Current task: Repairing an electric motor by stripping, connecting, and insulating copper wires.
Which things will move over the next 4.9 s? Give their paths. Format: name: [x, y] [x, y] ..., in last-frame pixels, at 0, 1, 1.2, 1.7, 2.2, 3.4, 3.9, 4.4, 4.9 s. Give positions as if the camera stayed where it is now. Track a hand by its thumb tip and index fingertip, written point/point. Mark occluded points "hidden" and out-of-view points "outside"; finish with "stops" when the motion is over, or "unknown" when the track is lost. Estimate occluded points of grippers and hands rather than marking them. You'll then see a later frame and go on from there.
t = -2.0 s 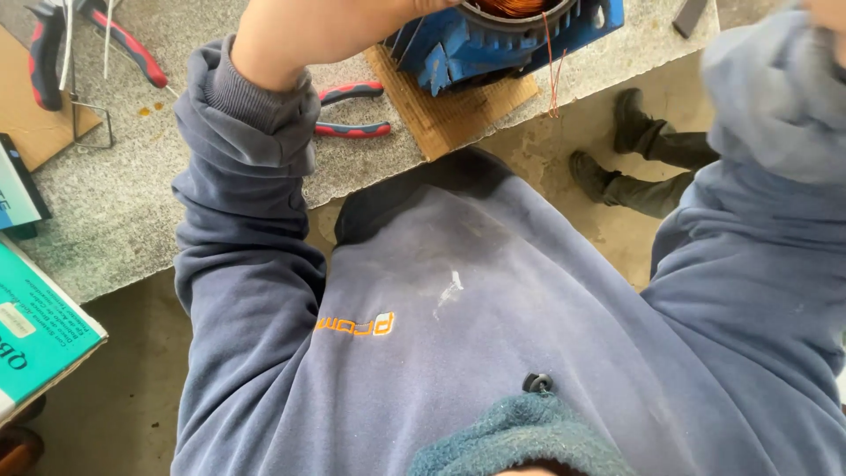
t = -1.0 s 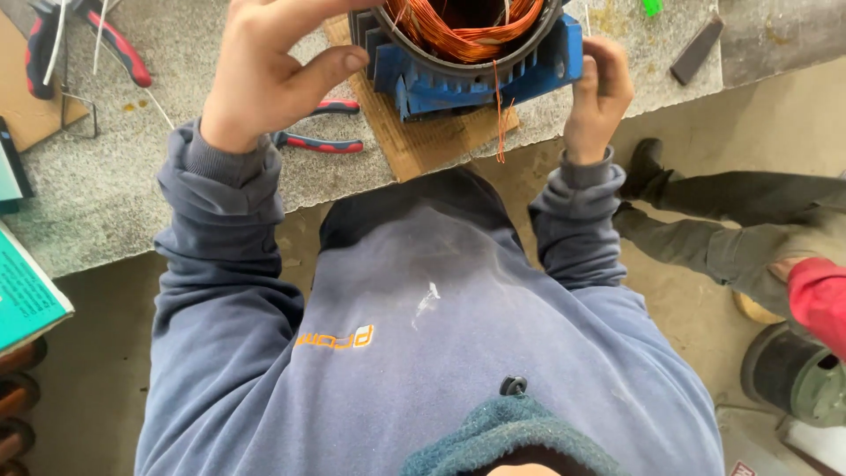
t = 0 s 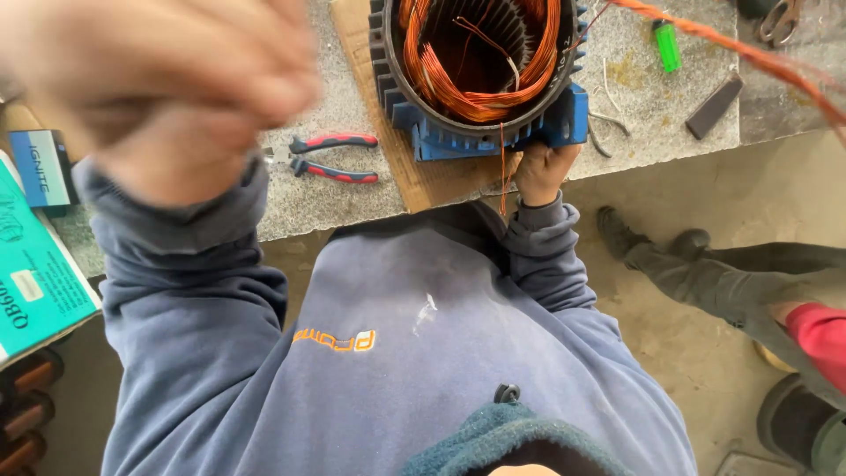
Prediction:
white insulating sleeve: [607, 85] [606, 78] [606, 78] [614, 118] outside outside outside outside outside
copper winding lead wire: hidden hidden hidden hidden [450, 7] [465, 21] [467, 29] [465, 29] [469, 18]
left hand: [227, 111]/[253, 94] [430, 41]/[428, 34] [432, 27]/[442, 19] [455, 26]/[463, 11] [446, 25]/[441, 14] [456, 36]/[451, 19] [460, 40]/[449, 30] [454, 41]/[447, 29] [436, 49]/[450, 16]
right hand: [541, 147]/[564, 95] [604, 115]/[605, 113] [611, 100]/[616, 101] [634, 135]/[634, 133] [513, 25]/outside [537, 36]/[523, 26] [515, 40]/[523, 30] [523, 24]/outside [509, 2]/outside

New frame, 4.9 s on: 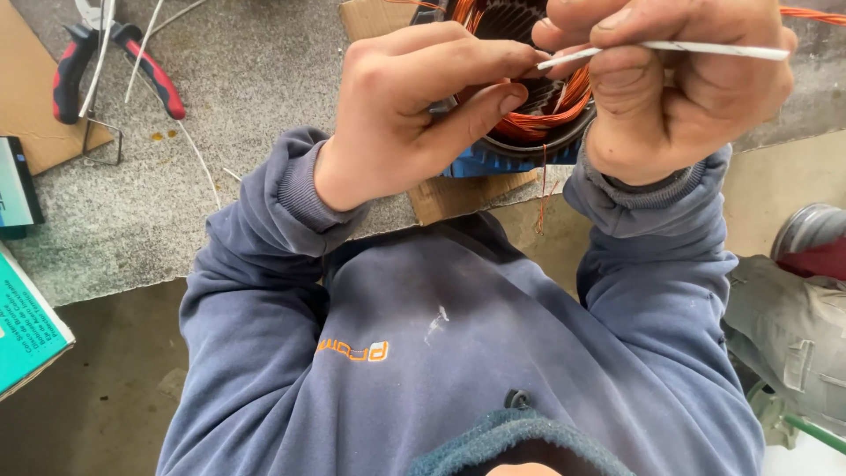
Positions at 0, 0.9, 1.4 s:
copper winding lead wire: [539, 61] [531, 81] [534, 78]
left hand: [496, 87]/[523, 60] [501, 100]/[514, 76] [504, 102]/[520, 77]
right hand: [612, 65]/[630, 7] [612, 79]/[608, 28] [617, 88]/[615, 30]

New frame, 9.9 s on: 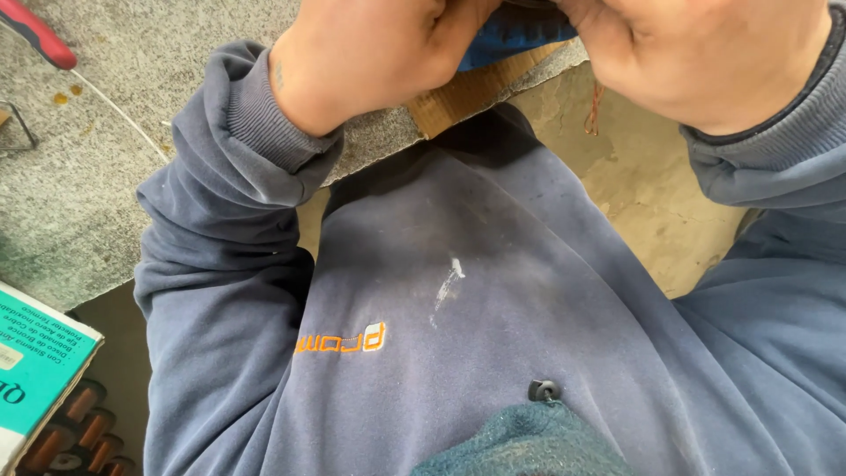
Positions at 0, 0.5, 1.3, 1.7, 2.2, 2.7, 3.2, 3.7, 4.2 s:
white insulating sleeve: hidden outside [510, 83] [494, 48] [500, 35] [516, 57] [526, 74] outside outside
copper winding lead wire: hidden hidden hidden hidden hidden outside outside [679, 27] hidden
left hand: [493, 2]/[477, 3] outside [451, 25]/[469, 3] [456, 19]/outside outside outside outside outside outside

